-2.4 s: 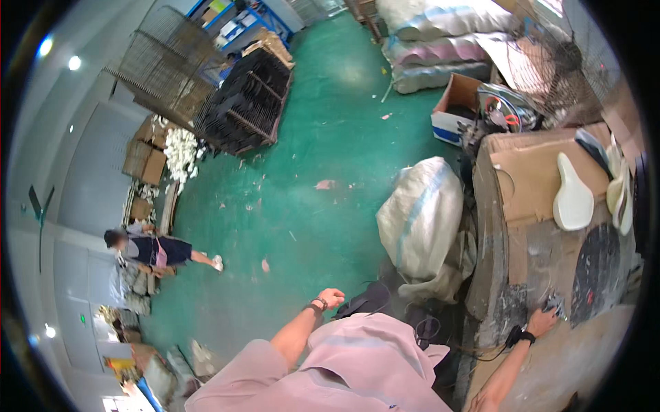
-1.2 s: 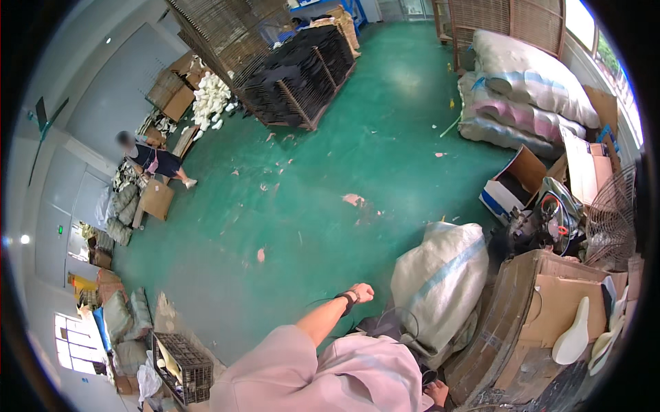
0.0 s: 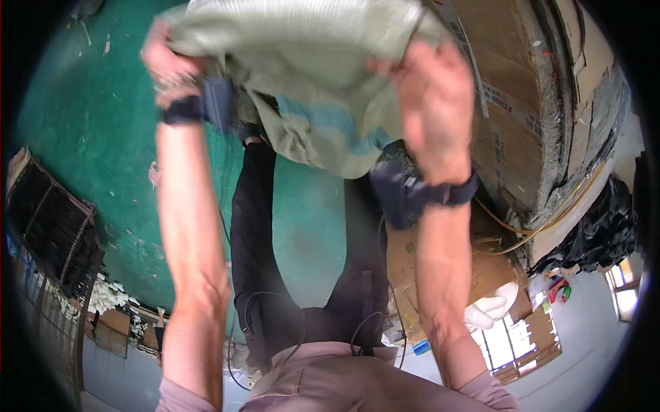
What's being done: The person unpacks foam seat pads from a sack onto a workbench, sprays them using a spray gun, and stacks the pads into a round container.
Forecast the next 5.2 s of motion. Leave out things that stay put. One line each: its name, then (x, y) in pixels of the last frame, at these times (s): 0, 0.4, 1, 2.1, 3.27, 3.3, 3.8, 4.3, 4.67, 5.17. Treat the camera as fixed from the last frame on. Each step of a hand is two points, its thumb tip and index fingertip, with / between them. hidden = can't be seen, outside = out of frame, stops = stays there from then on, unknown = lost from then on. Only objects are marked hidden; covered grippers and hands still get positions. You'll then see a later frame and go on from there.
woven sack with blue stripe: (309, 72) (250, 39) (270, 46) (299, 89) (341, 110) (348, 109) (313, 99) (329, 105) (329, 105) (297, 91)
long stack of white foam seat pads: hidden hidden hidden hidden (327, 69) (327, 69) (329, 70) (349, 72) (324, 75) (314, 90)
left hand: (149, 24)/(160, 18) outside (284, 26)/(283, 20) (336, 165)/(332, 139) (351, 0)/outside outside (298, 47)/(273, 44) (299, 52)/(280, 45) (258, 72)/(255, 58) (267, 58)/(263, 45)
right hand: (399, 39)/(382, 31) outside outside (407, 111)/(407, 112) (395, 121)/(390, 123) (400, 121)/(396, 123) (366, 101)/(370, 98) (362, 94)/(364, 95) (350, 93)/(365, 87) (349, 101)/(351, 97)

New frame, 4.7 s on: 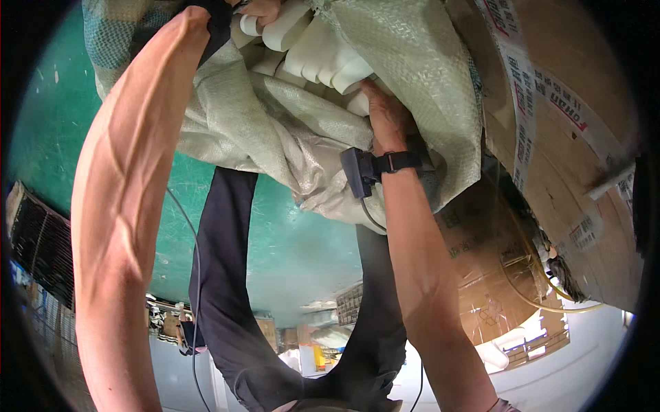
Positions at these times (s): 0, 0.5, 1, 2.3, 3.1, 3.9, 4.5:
woven sack with blue stripe: (304, 113) (273, 86) (105, 135) (152, 120) stops
long stack of white foam seat pads: (315, 57) (288, 92) (113, 262) hidden hidden hidden hidden
left hand: (225, 59)/(221, 40) (218, 44)/(215, 24) (28, 239)/(30, 212) unknown
right hand: (362, 82)/(385, 71) (359, 99)/(364, 90) (203, 282)/(198, 242) (593, 344)/(595, 322) unknown

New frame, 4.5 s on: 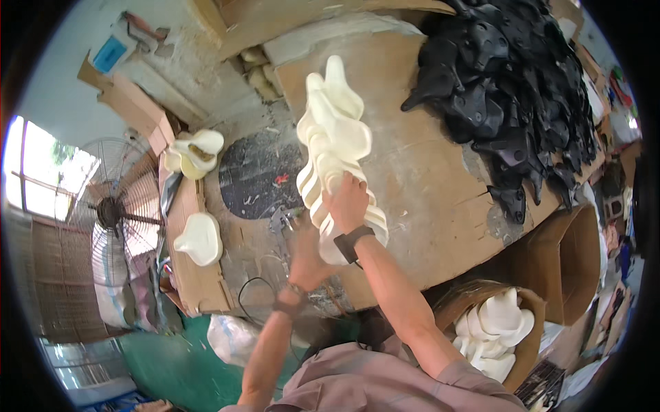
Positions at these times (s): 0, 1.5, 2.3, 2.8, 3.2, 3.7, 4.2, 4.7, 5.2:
metal spray gun with green ring: (286, 225) (225, 263) (246, 286) (262, 305) (339, 366) (455, 394) outside outside outside
long stack of white foam seat pads: (335, 160) (338, 178) stops
small bunch of white foam seat pads: hidden hidden hidden hidden hidden (364, 299) (347, 234) (342, 246) (338, 259)
left hand: (332, 260)/(316, 225) (240, 280)/(239, 267) (257, 299)/(255, 293) (277, 325)/(272, 311) (359, 393)/(359, 383) (399, 370)/(405, 349) (321, 240)/(314, 220) (318, 247)/(315, 227) (318, 262)/(313, 242)
right hand: (327, 194)/(344, 179) (447, 383)/(461, 383) (465, 373)/(485, 365) (491, 382)/(483, 386) (448, 411)/(469, 391) outside/(454, 403) outside outside outside

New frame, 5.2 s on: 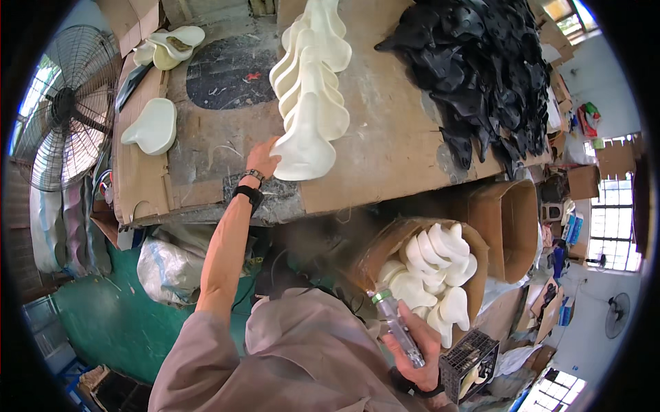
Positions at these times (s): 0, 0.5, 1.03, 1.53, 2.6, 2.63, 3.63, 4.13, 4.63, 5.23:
metal spray gun with green ring: (397, 325) (403, 301) (391, 309) (427, 335) (399, 290) (400, 288) (386, 240) (399, 222) (395, 230) (411, 188)
small bunch of white foam seat pads: (304, 147) (277, 177) (377, 166) (431, 307) hidden hidden hidden hidden hidden hidden
bunch of several white foam seat pads: hidden (321, 100) (321, 100) (321, 100) (315, 87) (322, 88) (301, 79) (242, 106) (320, 67) (260, 94)
left hand: (278, 158)/(276, 138) (247, 191)/(246, 172) (335, 173)/(340, 153) (407, 293)/(417, 283) (284, 112)/(279, 95) (284, 114)/(279, 98) (268, 120)/(264, 103) (217, 151)/(212, 139) (289, 92)/(292, 77) (232, 144)/(228, 130)
right hand: (383, 341)/(398, 304) (391, 308)/(412, 272) (378, 331)/(412, 285) (411, 347)/(446, 319) (383, 304)/(405, 264) (382, 302)/(405, 261) (375, 253)/(394, 217) (385, 238)/(412, 198) (376, 246)/(405, 208) (390, 202)/(421, 160)

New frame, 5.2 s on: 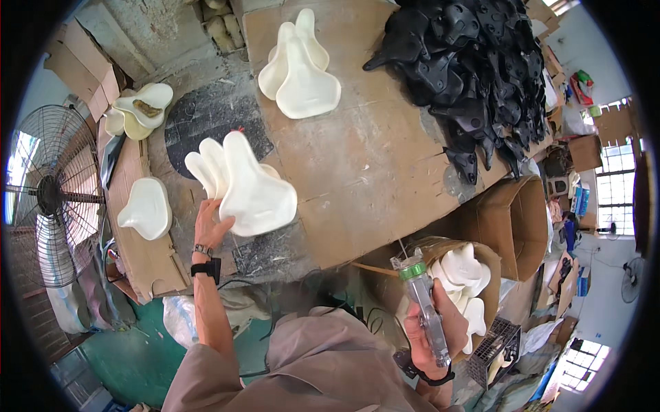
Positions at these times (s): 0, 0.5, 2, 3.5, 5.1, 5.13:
metal spray gun with green ring: (424, 307) (408, 313) (413, 386) (416, 362) (418, 258) (418, 257)
bunch of several white foam seat pads: (247, 191) (258, 178) (486, 348) hidden hidden hidden
pair of white foam seat pads: (306, 84) (306, 84) (306, 84) (306, 84) (225, 151) (225, 146)
left hand: (230, 220)/(222, 203) (231, 209)/(226, 191) (462, 312)/(464, 302) (409, 285)/(404, 272) (205, 181)/(201, 168) (204, 176)/(200, 163)
right hand: (404, 316)/(435, 279) (396, 327)/(418, 294) (407, 396)/(439, 389) (416, 374)/(443, 356) (393, 263)/(419, 225) (394, 263)/(421, 224)

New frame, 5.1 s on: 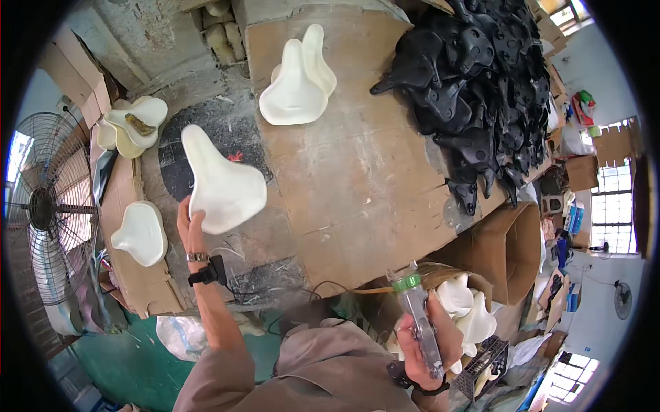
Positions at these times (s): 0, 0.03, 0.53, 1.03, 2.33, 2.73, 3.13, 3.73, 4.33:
metal spray gun with green ring: (418, 319) (418, 319) (409, 322) (395, 320) (298, 215) (298, 232) stops
pair of white foam seat pads: (223, 187) (222, 183) (298, 118) (289, 125) (230, 184) (228, 185) (219, 188) (267, 195) (498, 328)
single white foam seat pad: (318, 64) (318, 64) (318, 64) (318, 64) (318, 64) (305, 72) (289, 81) (425, 312) (502, 404)
left hand: (201, 213)/(196, 197) (200, 208)/(195, 191) (255, 126)/(257, 110) (265, 137)/(262, 126) (201, 207)/(197, 195) (208, 213)/(207, 200) (201, 215)/(198, 202) (226, 206)/(223, 198) (461, 330)/(477, 322)
right hand: (396, 330)/(423, 295) (397, 331)/(425, 295) (394, 334)/(416, 300) (386, 331)/(403, 296) (304, 238)/(303, 219) (327, 101)/(342, 87) (318, 102)/(323, 101) (415, 319)/(421, 310) (474, 410)/outside

